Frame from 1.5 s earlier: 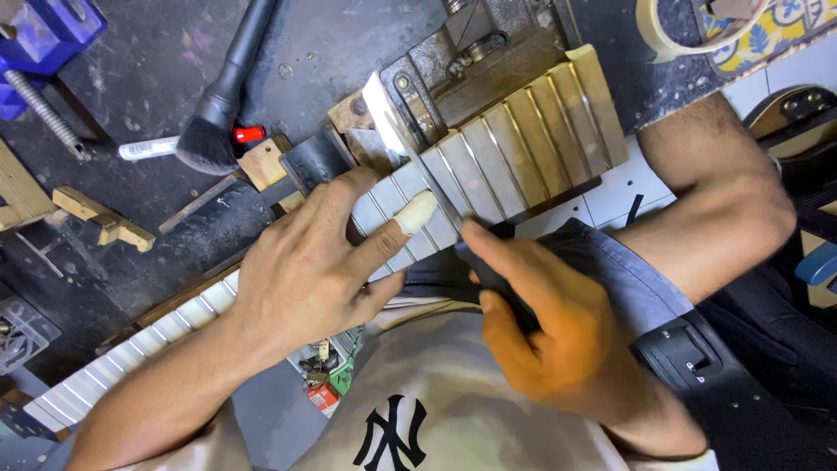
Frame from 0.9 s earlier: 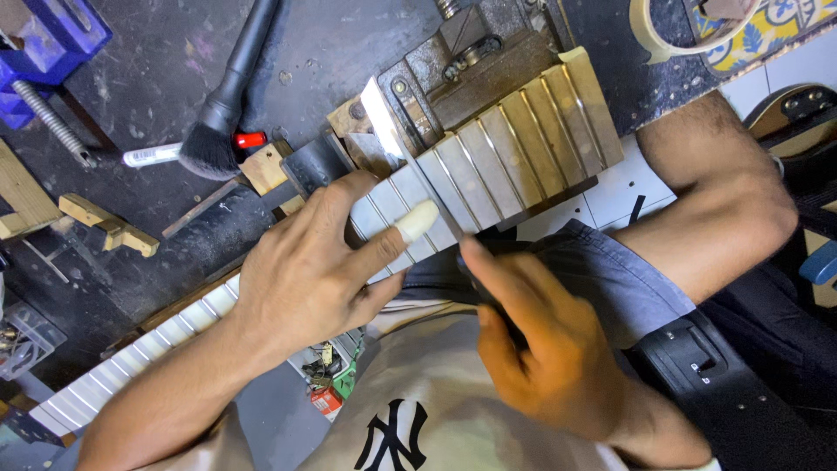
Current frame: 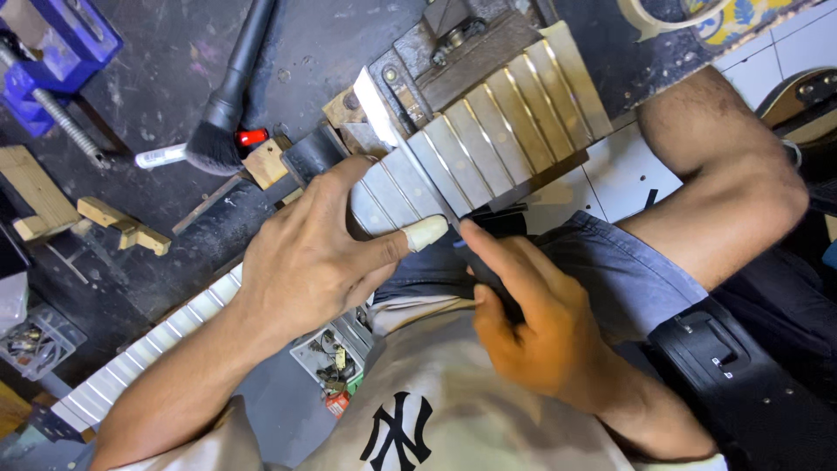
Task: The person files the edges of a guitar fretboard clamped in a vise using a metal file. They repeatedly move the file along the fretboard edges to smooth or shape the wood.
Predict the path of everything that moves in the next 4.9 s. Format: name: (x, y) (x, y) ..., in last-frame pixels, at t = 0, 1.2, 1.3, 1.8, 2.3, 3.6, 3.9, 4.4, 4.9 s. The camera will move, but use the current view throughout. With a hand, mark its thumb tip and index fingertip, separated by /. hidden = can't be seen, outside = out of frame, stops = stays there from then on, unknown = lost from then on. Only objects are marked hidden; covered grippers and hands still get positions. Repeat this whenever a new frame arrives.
metal file with black and blue handle: (451, 220) (479, 265) (448, 217) (449, 215) (470, 235) (462, 235) (469, 247) (482, 269) (492, 283)
left hand: (404, 248)/(405, 228) (399, 239)/(411, 213) (403, 240)/(403, 224) (401, 242)/(400, 205) (398, 250)/(406, 236) (405, 250)/(398, 231) (398, 245)/(410, 234) (402, 246)/(401, 238) (402, 238)/(403, 222)
right hand: (490, 282)/(467, 225) (511, 331)/(484, 290) (484, 288)/(451, 236) (485, 283)/(461, 224) (505, 295)/(487, 236) (496, 288)/(485, 235) (496, 306)/(488, 252) (516, 333)/(509, 283) (524, 347)/(515, 304)

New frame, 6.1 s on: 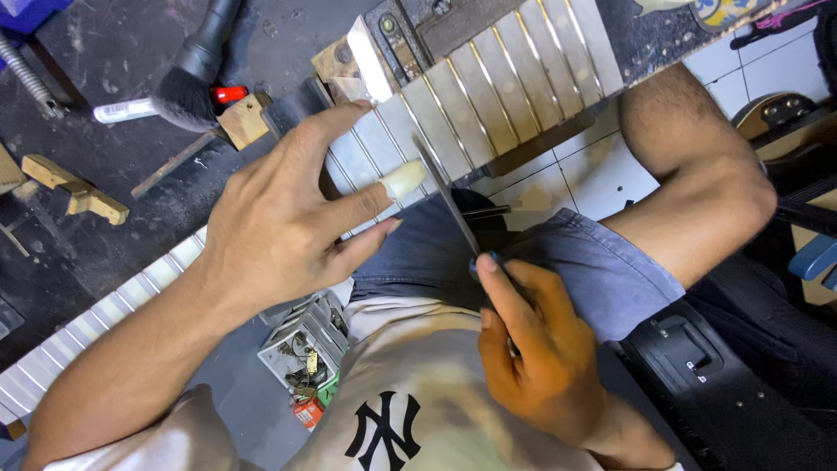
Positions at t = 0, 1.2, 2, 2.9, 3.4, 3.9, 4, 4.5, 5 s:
metal file with black and blue handle: (469, 239) (466, 228) (447, 192) (461, 223) (444, 180) (442, 176) (467, 228) (472, 230) (437, 168)
left hand: (393, 216)/(388, 180) (374, 218)/(393, 154) (376, 225)/(392, 150) (389, 218)/(387, 166) (377, 215)/(408, 152) (378, 204)/(412, 143) (384, 205)/(401, 157) (384, 209)/(395, 162) (384, 212)/(408, 140)
right hand: (495, 307)/(489, 260) (489, 307)/(480, 252) (476, 282)/(463, 216) (495, 290)/(475, 241) (465, 257)/(455, 197) (468, 255)/(461, 194) (496, 298)/(489, 246) (495, 294)/(472, 252) (454, 248)/(440, 189)

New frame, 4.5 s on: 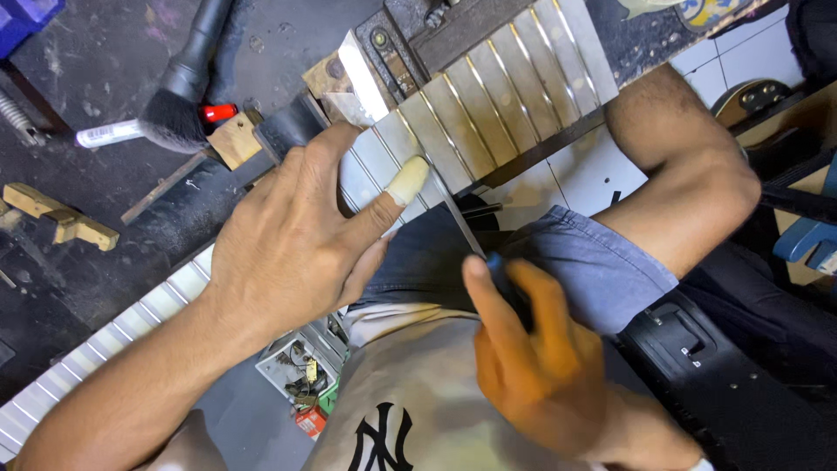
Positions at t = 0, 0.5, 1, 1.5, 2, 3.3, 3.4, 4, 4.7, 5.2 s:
metal file with black and blue handle: (475, 245) (437, 186) (485, 258) (484, 263) (478, 253) (527, 254) (516, 258) (467, 269) (460, 251) (423, 195)
left hand: (385, 226)/(394, 180) (384, 228)/(407, 158) (377, 220)/(412, 168) (390, 227)/(412, 199) (388, 225)/(400, 187) (402, 231)/(410, 209) (394, 259)/(384, 245) (370, 234)/(377, 217) (349, 210)/(380, 185) (344, 208)/(389, 168)
right hand: (501, 306)/(477, 267) (458, 263)/(442, 206) (511, 319)/(506, 281) (512, 315)/(494, 286) (502, 312)/(468, 270) (558, 317)/(563, 262) (554, 320)/(549, 267) (503, 339)/(492, 278) (502, 319)/(478, 262) (464, 272)/(438, 205)

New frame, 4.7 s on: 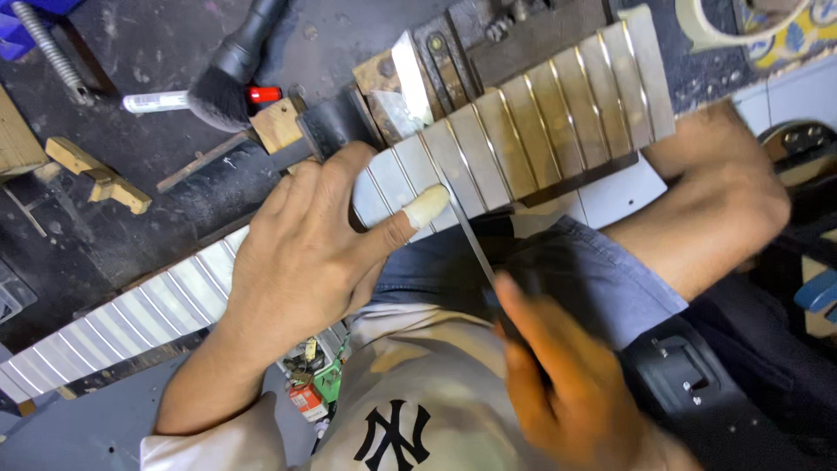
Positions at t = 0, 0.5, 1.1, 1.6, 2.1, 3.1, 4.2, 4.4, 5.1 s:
metal file with black and blue handle: (487, 271) (458, 211) (466, 225) (481, 259) (498, 290) (494, 245) (477, 218) (480, 242) (492, 305)
left hand: (383, 215)/(417, 196) (377, 211)/(429, 181) (424, 240)/(392, 209) (419, 244)/(424, 207) (415, 235)/(418, 194) (419, 242)/(419, 212) (417, 242)/(411, 216) (405, 227)/(438, 217) (397, 222)/(432, 210)
right hand: (519, 344)/(504, 286) (488, 292)/(472, 223) (497, 308)/(481, 240) (507, 331)/(499, 274) (534, 369)/(519, 305) (518, 328)/(521, 257) (508, 299)/(496, 229) (505, 319)/(505, 252) (510, 375)/(519, 325)

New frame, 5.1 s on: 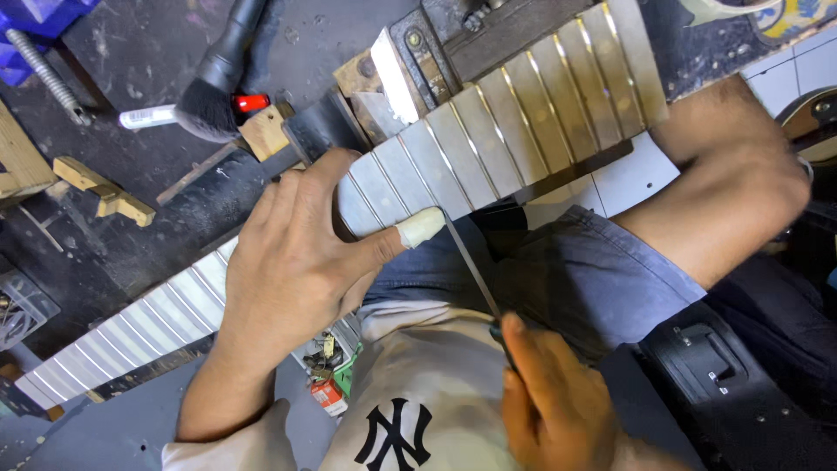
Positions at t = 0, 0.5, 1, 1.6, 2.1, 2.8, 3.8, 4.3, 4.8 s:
metal file with black and blue handle: (490, 304) (462, 247) (434, 203) (480, 278) (496, 292) (513, 258) (495, 279) (482, 286) (452, 226)
left hand: (386, 224)/(418, 210) (393, 223)/(413, 188) (392, 230)/(401, 192) (393, 229)/(407, 178) (392, 228)/(409, 185) (397, 232)/(387, 201) (391, 234)/(429, 219) (390, 236)/(440, 221) (403, 240)/(391, 186)
right hand: (512, 374)/(517, 324) (489, 324)/(478, 263) (465, 290)/(448, 223) (518, 357)/(504, 285) (535, 372)/(525, 298) (540, 339)/(544, 269) (522, 361)/(525, 288) (515, 355)/(504, 291) (491, 304)/(478, 235)

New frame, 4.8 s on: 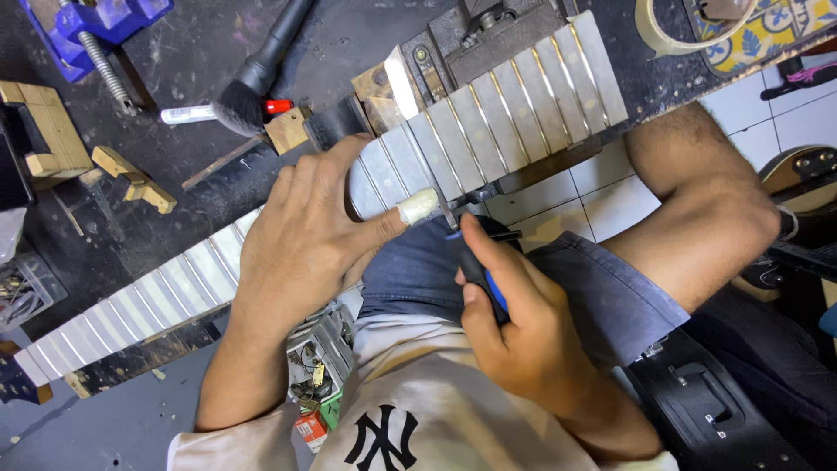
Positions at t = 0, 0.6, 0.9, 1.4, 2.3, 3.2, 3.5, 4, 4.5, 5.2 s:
metal file with black and blue handle: (447, 213) (476, 276) (459, 235) (471, 258) (486, 233) (438, 197) (433, 187) (448, 232) (438, 208) (431, 197)
left hand: (404, 221)/(397, 172) (401, 214)/(390, 159) (402, 216)/(411, 168) (404, 213)/(414, 165) (404, 224)/(393, 184) (392, 217)/(391, 181) (393, 217)/(392, 185) (392, 214)/(399, 178) stops
right hand: (478, 286)/(470, 221) (501, 343)/(494, 291) (480, 305)/(478, 249) (499, 325)/(487, 271) (502, 306)/(509, 244) (456, 277)/(451, 219) (450, 262)/(442, 206) (471, 312)/(452, 253) (455, 277)/(430, 224) (448, 266)/(425, 205)

